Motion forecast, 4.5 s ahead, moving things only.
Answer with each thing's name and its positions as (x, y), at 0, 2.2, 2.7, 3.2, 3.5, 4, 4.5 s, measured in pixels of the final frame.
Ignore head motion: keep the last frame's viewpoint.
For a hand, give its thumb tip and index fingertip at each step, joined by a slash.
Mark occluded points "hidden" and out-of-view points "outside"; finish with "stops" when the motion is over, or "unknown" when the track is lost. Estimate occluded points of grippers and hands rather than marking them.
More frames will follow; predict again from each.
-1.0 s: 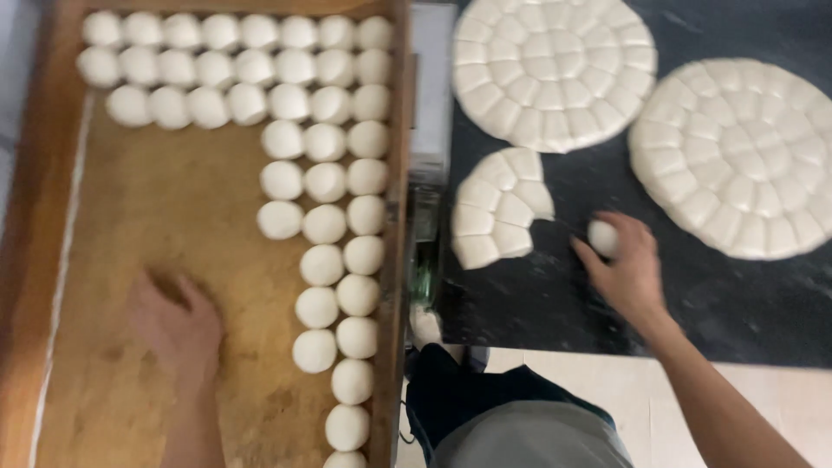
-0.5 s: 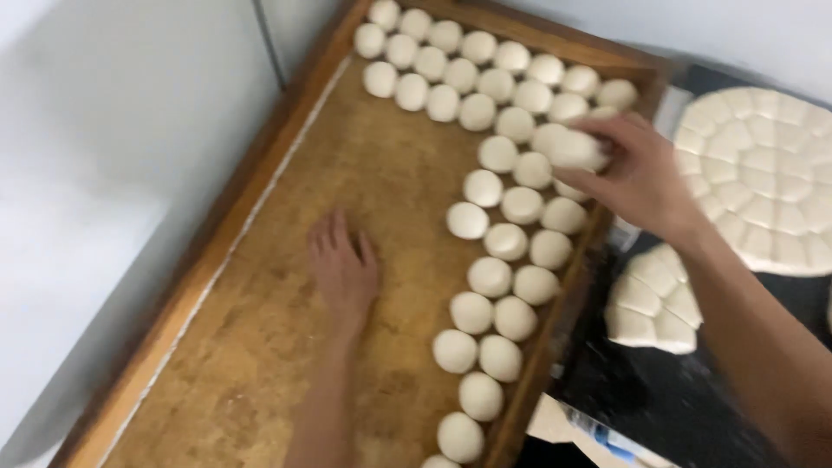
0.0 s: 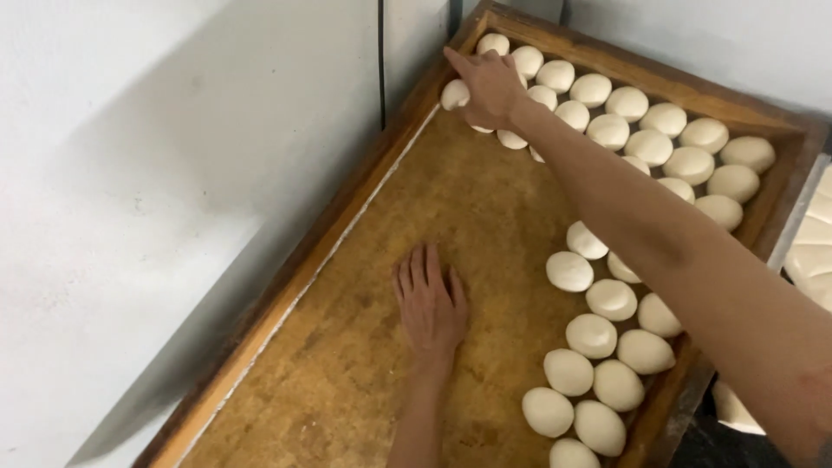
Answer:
white dough ball: (455, 95) (473, 121) stops
left hand: (453, 271)/(431, 244) outside unknown
right hand: (460, 107)/(450, 49) outside outside outside outside outside outside

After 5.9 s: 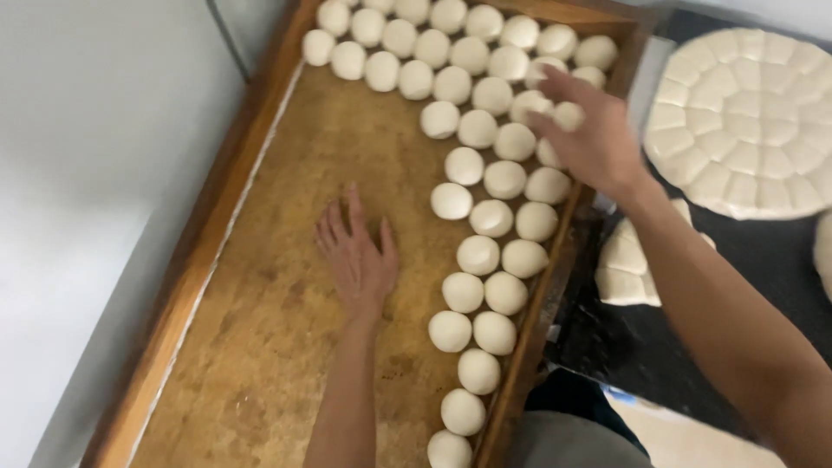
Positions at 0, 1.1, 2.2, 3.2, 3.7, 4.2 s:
white dough ball: hidden (795, 330) (780, 333) (781, 297) (792, 293) (721, 261)
left hand: (388, 222)/(351, 186) (390, 223)/(366, 190) (394, 225)/(371, 193) (396, 225)/(371, 193) (399, 224)/(370, 193) (401, 218)/(366, 182)
right hand: (539, 123)/(547, 74) (796, 334)/(801, 323) (760, 312)/(777, 320) (762, 280)/(778, 287) (775, 274)/(790, 284) (703, 281)/(730, 247)

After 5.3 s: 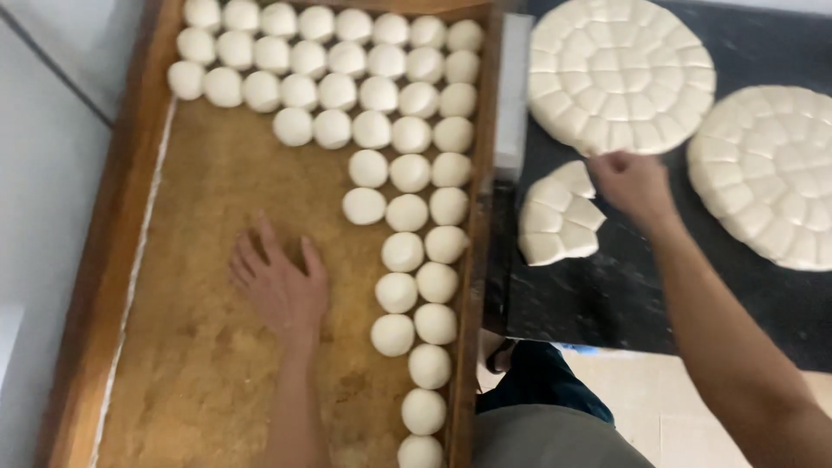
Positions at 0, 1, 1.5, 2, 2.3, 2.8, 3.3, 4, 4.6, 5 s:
white dough ball: hidden hidden hidden (659, 262) (690, 266) (684, 250) (691, 232) (445, 139) (267, 136) (267, 136)
right hand: (592, 158)/(598, 166) (627, 232)/(645, 231) (650, 239)/(674, 238) (633, 250)/(656, 255) (679, 255)/(688, 252) (673, 239)/(683, 238) (680, 219)/(689, 220) (438, 168)/(435, 117) (315, 105)/(293, 64) (586, 182)/(591, 178)

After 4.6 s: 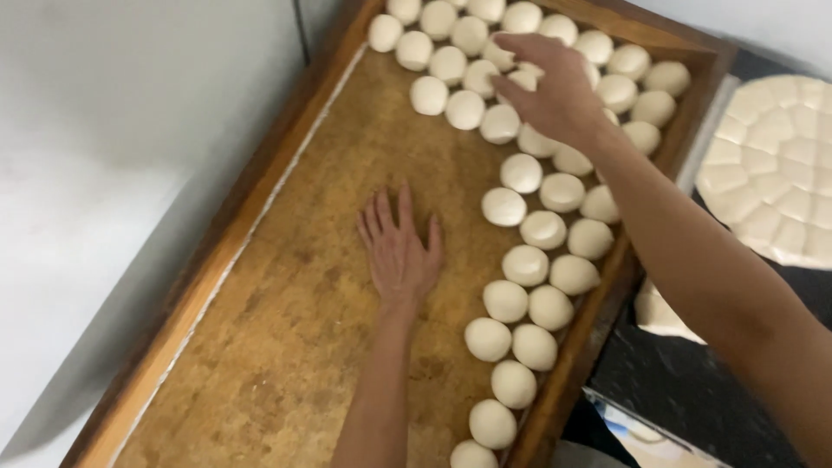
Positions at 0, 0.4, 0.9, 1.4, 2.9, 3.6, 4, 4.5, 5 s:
white dough ball: (680, 260) (680, 260) (748, 232) (795, 341) (808, 372) (770, 324) (801, 318) (810, 326) (717, 233)
right hand: (498, 82)/(495, 37) (724, 248)/(728, 245) (768, 221)/(819, 202) (782, 322)/(813, 324) (797, 354)/(813, 357) (748, 302)/(768, 314) (792, 296)/(807, 304) (800, 299)/(808, 313) (710, 259)/(735, 220)

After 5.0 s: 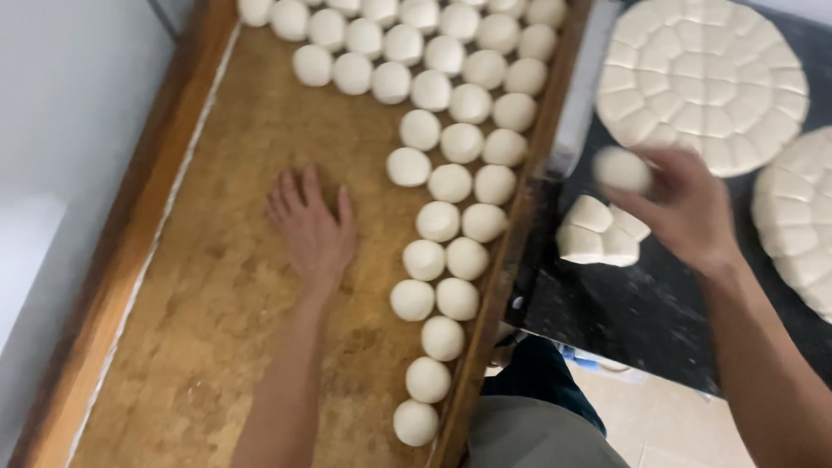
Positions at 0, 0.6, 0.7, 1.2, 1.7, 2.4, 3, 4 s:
white dough ball: (621, 172) (389, 123) stops
white dough ball: (636, 220) (636, 220) (636, 220) (636, 219) (720, 279) (692, 257) (670, 299) (694, 296)
right hand: (613, 198)/(632, 156) (457, 114)/(447, 85) (556, 103)/(557, 77) (613, 228)/(648, 213) (707, 269)/(720, 265) (659, 239)/(683, 246) (648, 296)/(658, 287) (677, 287)/(692, 282)

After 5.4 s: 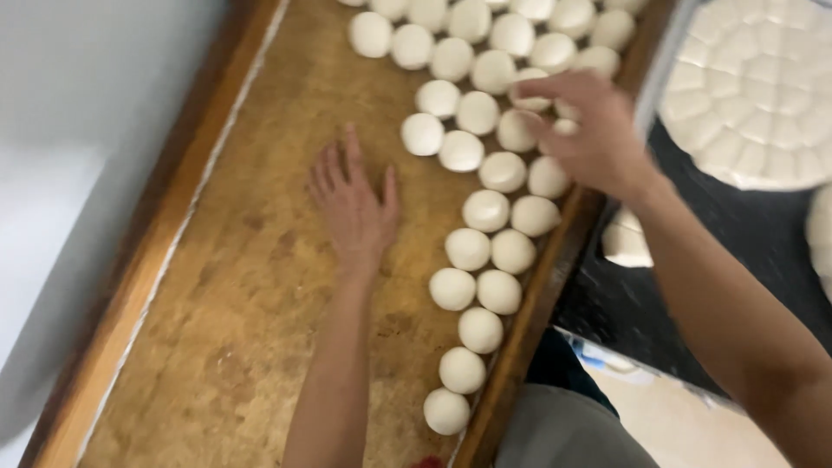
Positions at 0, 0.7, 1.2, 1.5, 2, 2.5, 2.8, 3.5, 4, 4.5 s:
white dough ball: hidden (684, 301) (767, 282) (690, 341) (685, 327) (691, 307) (733, 233) (717, 281) (473, 183) (438, 177)
left hand: (395, 170)/(348, 126) (386, 167)/(354, 132) (390, 166)/(362, 129) (389, 167)/(362, 128) (396, 167)/(365, 130) (391, 167)/(361, 131) (388, 168)/(360, 130) (384, 155)/(349, 125) (383, 158)/(345, 126) (383, 157)/(339, 118)
right hand: (526, 120)/(519, 95) (666, 298)/(676, 295) (746, 261)/(777, 262) (673, 330)/(681, 328) (664, 318)/(674, 316) (671, 300)/(683, 298) (713, 215)/(735, 220) (691, 289)/(732, 268) (472, 208)/(468, 160) (645, 135)/(652, 125)

